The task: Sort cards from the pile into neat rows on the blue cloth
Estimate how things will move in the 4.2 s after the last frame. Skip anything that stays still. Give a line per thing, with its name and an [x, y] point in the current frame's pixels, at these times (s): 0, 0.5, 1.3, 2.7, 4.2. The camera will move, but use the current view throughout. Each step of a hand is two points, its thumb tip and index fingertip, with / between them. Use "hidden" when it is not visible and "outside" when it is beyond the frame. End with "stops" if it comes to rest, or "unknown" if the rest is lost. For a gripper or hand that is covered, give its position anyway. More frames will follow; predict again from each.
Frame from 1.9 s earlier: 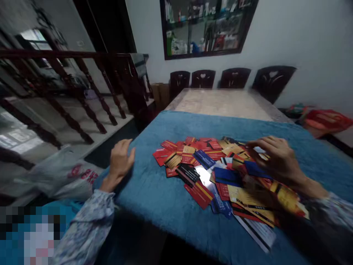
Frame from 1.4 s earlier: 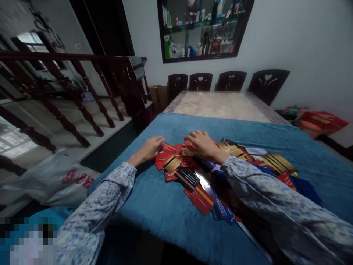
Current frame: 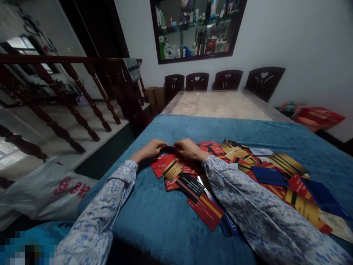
red card with white text: [170, 147] [171, 143] [174, 139] [179, 135] [183, 126]
left hand: [164, 148]/[169, 149] [162, 145]/[171, 143] [168, 144]/[171, 145] [178, 138]/[176, 135] [177, 128]/[180, 127]
right hand: [178, 149]/[173, 150] [180, 146]/[176, 146] [181, 138]/[176, 138] [186, 139]/[183, 133] [186, 129]/[187, 128]

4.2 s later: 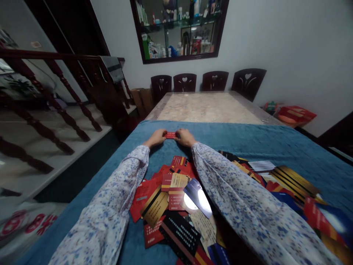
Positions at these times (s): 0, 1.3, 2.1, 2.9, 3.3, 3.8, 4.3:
blue card with white text: [198, 197] [198, 197] [198, 197] [196, 192] [187, 184] [186, 182] [186, 172]
left hand: [164, 138]/[168, 137] [166, 143]/[170, 139] [185, 176]/[193, 172] [184, 193]/[192, 183] [181, 191]/[187, 180] [180, 186]/[185, 184] [175, 174]/[186, 169]
right hand: [174, 138]/[176, 137] [179, 142]/[176, 137] [194, 160]/[191, 158] [192, 179]/[190, 172] [193, 196]/[189, 179] [193, 186]/[192, 184] [199, 171]/[191, 172]

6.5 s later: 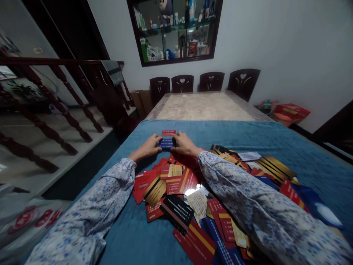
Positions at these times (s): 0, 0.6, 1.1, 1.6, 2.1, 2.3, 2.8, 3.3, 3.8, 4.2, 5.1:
blue card with black stripe: [231, 203] [231, 203] [231, 203] [231, 203] [231, 203] [231, 203] [231, 203] [231, 203] [231, 203] [231, 203] [215, 187]
left hand: [161, 149]/[165, 140] [160, 148]/[163, 141] [160, 148]/[163, 142] [160, 147]/[162, 143] [159, 146]/[162, 142] [159, 146]/[162, 142] [159, 146]/[162, 143] [165, 150]/[169, 143] [198, 168]/[204, 162] [213, 193]/[232, 189] [201, 189]/[208, 181]
right hand: [171, 149]/[173, 141] [171, 148]/[172, 142] [171, 148]/[173, 143] [170, 147]/[173, 142] [170, 147]/[172, 141] [173, 146]/[172, 142] [182, 141]/[177, 138] [191, 148]/[186, 147] [214, 160]/[209, 158] [227, 175]/[222, 173] [220, 199]/[213, 183]

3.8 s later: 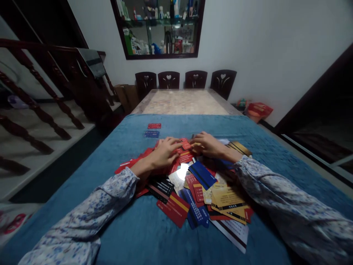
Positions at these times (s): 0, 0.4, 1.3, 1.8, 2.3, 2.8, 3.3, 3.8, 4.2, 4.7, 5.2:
blue card with black stripe: [202, 175] [202, 175] [191, 166] [189, 164] [186, 154] [184, 152] [183, 149] [172, 143] [163, 138] [154, 134] [151, 134]
left hand: [179, 154]/[184, 148] [190, 171]/[204, 167] [181, 170]/[188, 164] [182, 164]/[184, 165] [176, 153]/[182, 152] [175, 153]/[184, 147] [174, 153]/[181, 142] [165, 150]/[169, 137] [157, 145]/[160, 134] [149, 140]/[153, 131] [145, 138]/[150, 133]
right hand: [193, 147]/[189, 146] [202, 157]/[199, 156] [196, 175]/[191, 165] [196, 166]/[192, 165] [195, 151]/[189, 150] [194, 155]/[187, 146] [188, 156]/[183, 143] [178, 149]/[176, 138] [168, 144]/[167, 135] [160, 139]/[159, 132] [157, 138]/[156, 133]

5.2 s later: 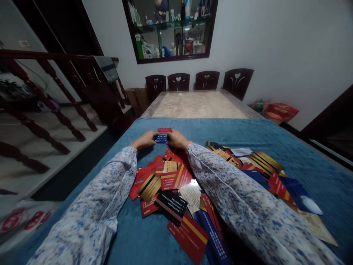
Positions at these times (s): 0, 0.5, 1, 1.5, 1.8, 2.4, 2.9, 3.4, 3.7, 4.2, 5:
red card with gold lettering: [140, 177] [140, 177] [140, 177] [140, 177] [140, 177] [138, 177] [137, 175] [139, 169] [142, 161] [142, 158] [145, 152]
left hand: [154, 143]/[160, 137] [154, 143]/[159, 140] [156, 143]/[159, 141] [154, 146]/[159, 140] [151, 152]/[155, 147] [142, 179]/[142, 168] [141, 179]/[141, 171] [141, 167]/[143, 171] [139, 161]/[142, 165] [135, 160]/[141, 159] [139, 159]/[143, 155]
right hand: [167, 144]/[166, 137] [167, 143]/[167, 139] [167, 143]/[167, 140] [167, 144]/[168, 140] [166, 145]/[165, 140] [150, 166]/[148, 160] [146, 177]/[146, 171] [149, 169]/[147, 164] [152, 158]/[150, 160] [154, 155]/[152, 158] [150, 144]/[145, 143]

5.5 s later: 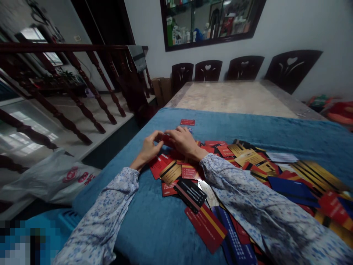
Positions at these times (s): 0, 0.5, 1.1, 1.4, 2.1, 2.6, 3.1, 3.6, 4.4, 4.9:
red card with gold lettering: [164, 138] [164, 142] [164, 138] [170, 132] [199, 121] [204, 122] stops
left hand: [163, 142]/[164, 137] [160, 144]/[162, 138] [163, 143]/[163, 135] [168, 140]/[170, 129] [193, 126]/[195, 121] [197, 127]/[199, 123] [197, 126]/[198, 124] [197, 127]/[198, 124] [196, 131]/[200, 127] [201, 152]/[202, 144]
right hand: [169, 139]/[164, 134] [174, 144]/[168, 139] [172, 143]/[169, 134] [177, 137]/[177, 129] [205, 126]/[204, 120] [208, 126]/[208, 122] [207, 127]/[208, 124] [207, 127]/[208, 125] [209, 128]/[207, 122] [205, 134]/[201, 131]

